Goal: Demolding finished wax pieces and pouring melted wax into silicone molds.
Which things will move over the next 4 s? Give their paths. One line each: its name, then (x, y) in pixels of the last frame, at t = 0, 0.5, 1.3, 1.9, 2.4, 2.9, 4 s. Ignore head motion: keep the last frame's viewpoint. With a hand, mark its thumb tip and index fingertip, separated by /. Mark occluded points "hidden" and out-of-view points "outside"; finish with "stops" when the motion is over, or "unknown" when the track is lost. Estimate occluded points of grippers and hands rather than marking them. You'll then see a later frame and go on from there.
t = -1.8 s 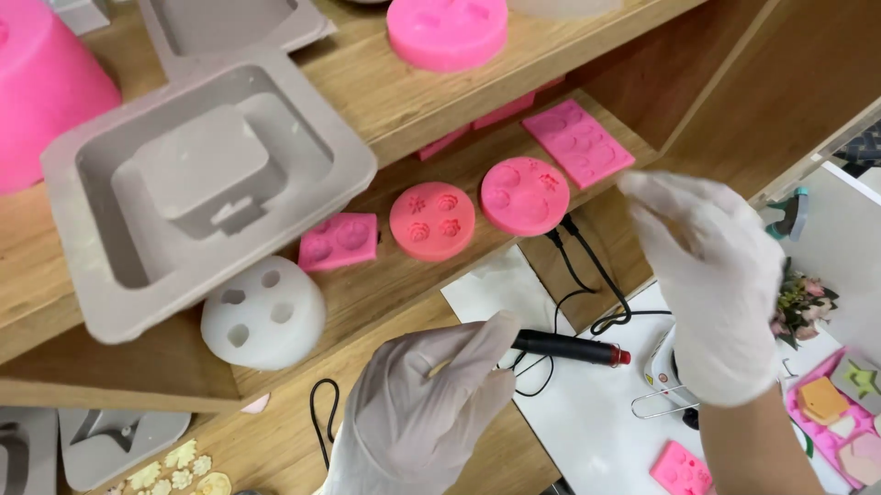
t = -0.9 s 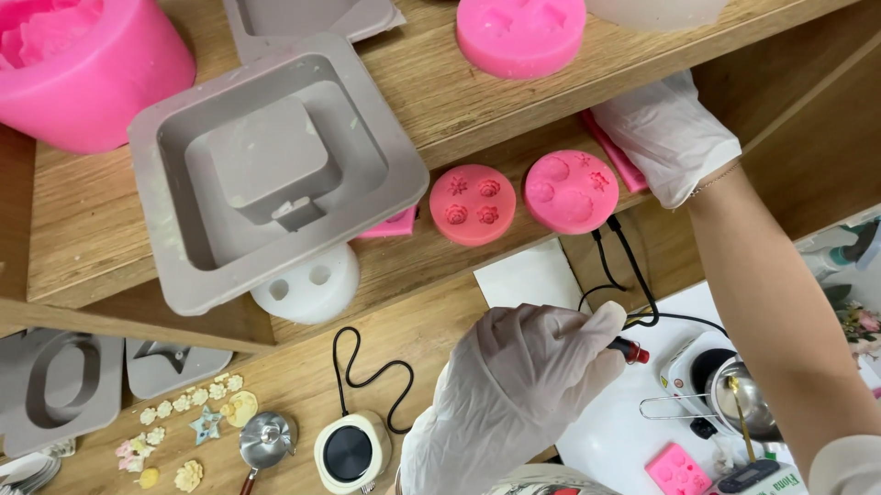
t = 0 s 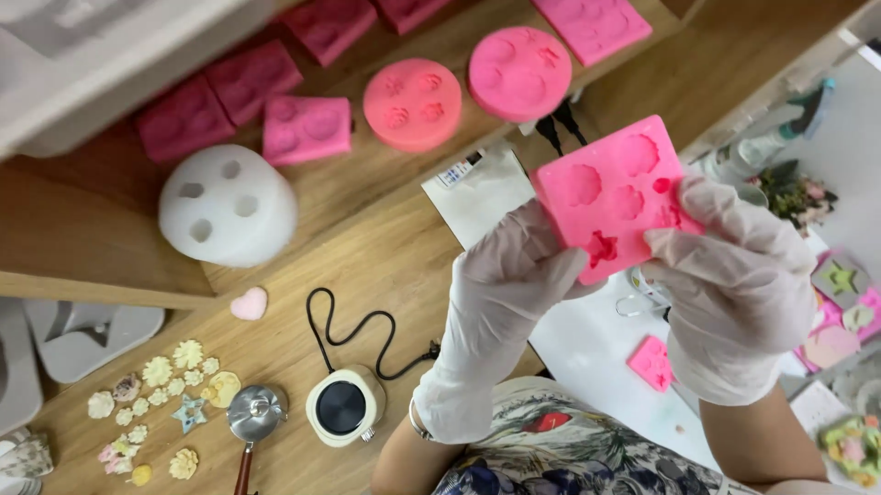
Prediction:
pink square six-cavity flower mold: (613, 199) (656, 283) (620, 283) (644, 298) (565, 246) (486, 61) hidden
left hand: (579, 254)/(576, 207) (597, 329)/(602, 277) (577, 328)/(574, 278) (602, 314)/(605, 282) (522, 252)/(533, 237) (418, 161)/(455, 113) (448, 233)/(474, 229)
right hand: (646, 262)/(672, 232) (760, 339)/(715, 294) (716, 335)/(684, 294) (726, 347)/(714, 308) (599, 320)/(675, 185) (514, 128)/(484, 54) outside

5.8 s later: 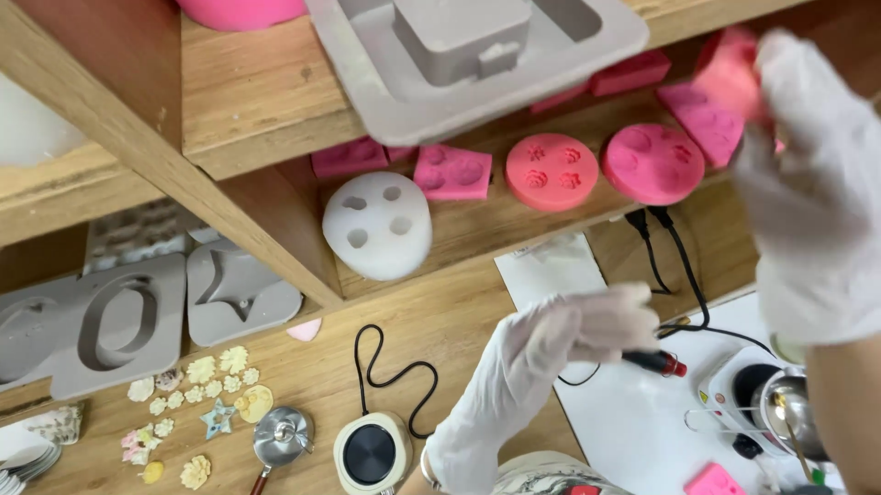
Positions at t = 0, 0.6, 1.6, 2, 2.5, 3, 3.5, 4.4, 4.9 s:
small coral square flower mold: hidden (733, 409) outside outside outside outside outside outside outside
left hand: (569, 312)/(626, 294) (638, 388)/(674, 354) (716, 492)/(739, 421) (719, 488)/(741, 420) (728, 493)/(755, 432) outside/(785, 453) outside/(777, 449) outside/(776, 470) (798, 492)/(813, 488)

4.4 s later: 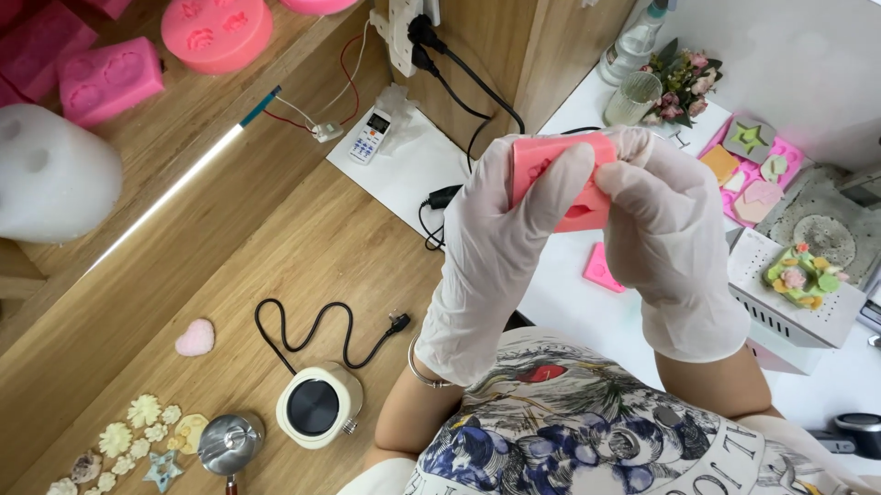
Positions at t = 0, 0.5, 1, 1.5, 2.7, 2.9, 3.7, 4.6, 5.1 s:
small coral square flower mold: (563, 182) (610, 194) (659, 177) (640, 186) (612, 180) (614, 183) (617, 183) (623, 209) (671, 237)
left hand: (577, 164)/(567, 154) (593, 163)/(616, 158) (665, 159)/(664, 162) (669, 189)/(665, 170) (632, 162)/(620, 162) (633, 164)/(627, 162) (641, 168)/(630, 160) (644, 191)/(631, 193) (694, 246)/(669, 237)
right hand: (613, 169)/(595, 162) (669, 185)/(640, 160) (685, 178)/(719, 161) (658, 198)/(656, 184) (633, 184)/(633, 192) (647, 186)/(636, 206) (639, 197)/(631, 211) (645, 213)/(636, 234) (683, 243)/(681, 230)

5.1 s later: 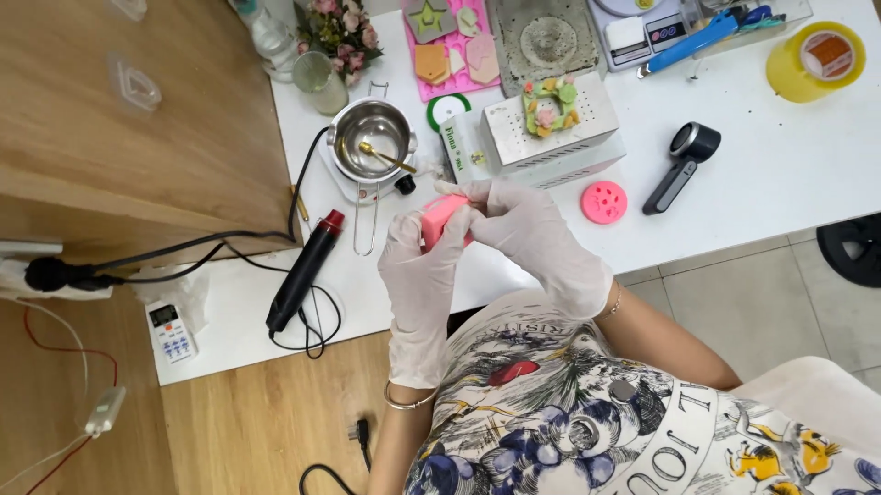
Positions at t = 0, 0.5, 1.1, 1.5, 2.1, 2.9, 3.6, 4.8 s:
small coral square flower mold: (446, 220) (415, 224) (427, 231) (432, 226) (440, 227) (434, 211) (445, 206) (463, 214)
left hand: (465, 218)/(443, 225) (399, 205)/(414, 218) (416, 211)/(414, 227) (414, 201)/(428, 216) (425, 202)/(440, 222) (418, 184)/(417, 210) (443, 193)/(423, 202) (451, 195)/(461, 195)
right hand: (459, 215)/(450, 197) (477, 191)/(462, 189) (456, 206)/(446, 201) (460, 173)/(445, 176) (490, 168)/(477, 181) (460, 201)/(459, 184) (468, 199)/(459, 181) (507, 193)/(488, 188)

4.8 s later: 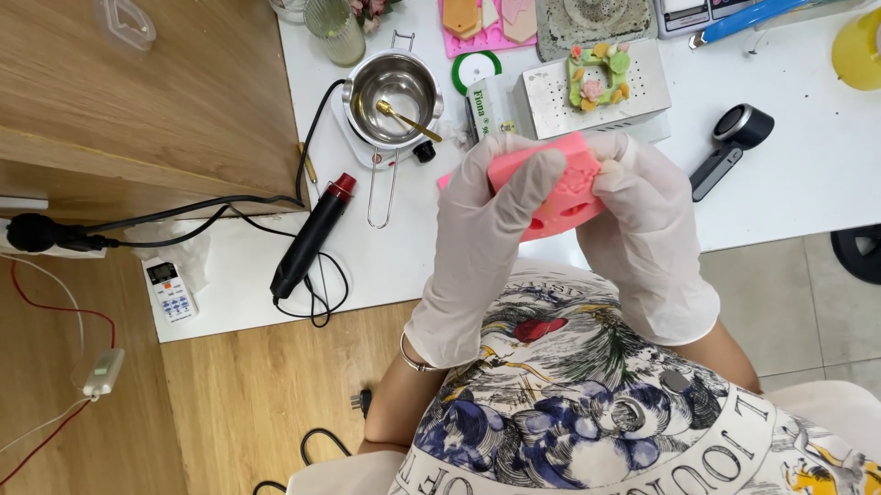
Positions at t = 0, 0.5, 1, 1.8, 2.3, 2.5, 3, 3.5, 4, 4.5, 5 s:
small coral square flower mold: (548, 186) (552, 174) (568, 169) (573, 166) (573, 174) (573, 172) (568, 177) (534, 177) (500, 233) (454, 227) (455, 234)
left hand: (548, 163)/(545, 162) (550, 159)/(509, 104) (575, 171)/(552, 121) (556, 166)/(547, 141) (548, 165)/(542, 151) (544, 161)/(541, 142) (554, 142)/(523, 118) (512, 144)/(515, 127) (496, 214)/(493, 209) (464, 224)/(453, 212) (687, 230)/(704, 219)
right hand: (608, 166)/(576, 156) (605, 155)/(573, 142) (610, 169)/(595, 153) (616, 159)/(593, 147) (613, 169)/(586, 149) (625, 162)/(597, 155) (605, 149)/(580, 144) (596, 124)/(586, 125) (659, 126)/(614, 91) (661, 148)/(646, 104) outside

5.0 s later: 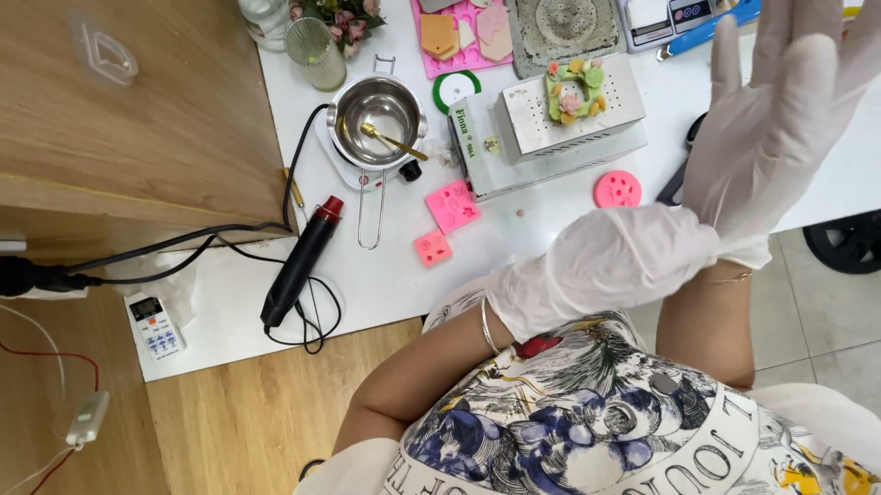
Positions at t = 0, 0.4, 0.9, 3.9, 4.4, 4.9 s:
left hand: (661, 236)/(675, 224) (606, 149)/(597, 110) (397, 136)/(292, 62) outside (454, 425)/(444, 442) (478, 278)/(443, 241)
right hand: (817, 76)/outside (745, 86)/(726, 83) (444, 356)/(462, 341) unknown

